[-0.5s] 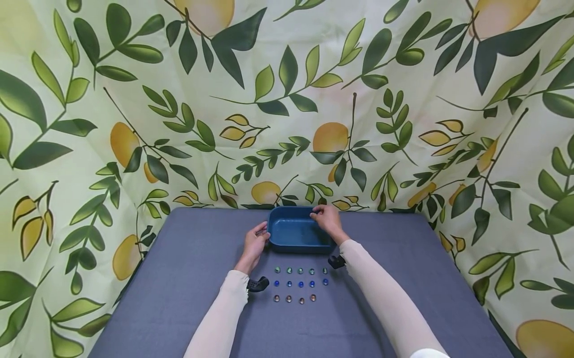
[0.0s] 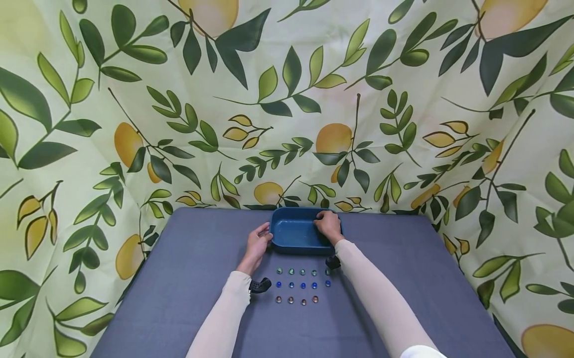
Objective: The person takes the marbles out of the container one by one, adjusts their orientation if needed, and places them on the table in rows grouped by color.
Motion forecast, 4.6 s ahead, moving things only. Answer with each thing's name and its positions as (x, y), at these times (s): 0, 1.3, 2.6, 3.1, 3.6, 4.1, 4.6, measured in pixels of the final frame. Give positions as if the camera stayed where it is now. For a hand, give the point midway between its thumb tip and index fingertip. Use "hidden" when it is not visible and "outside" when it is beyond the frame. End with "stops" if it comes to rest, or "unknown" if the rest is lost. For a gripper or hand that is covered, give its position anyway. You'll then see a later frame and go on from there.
amber glass marble: hidden hidden (320, 234) (322, 256) (323, 278) (328, 293) (329, 300)
right hand: (318, 220) (314, 220) (323, 235) (325, 257) (326, 281) (331, 296) (332, 302)

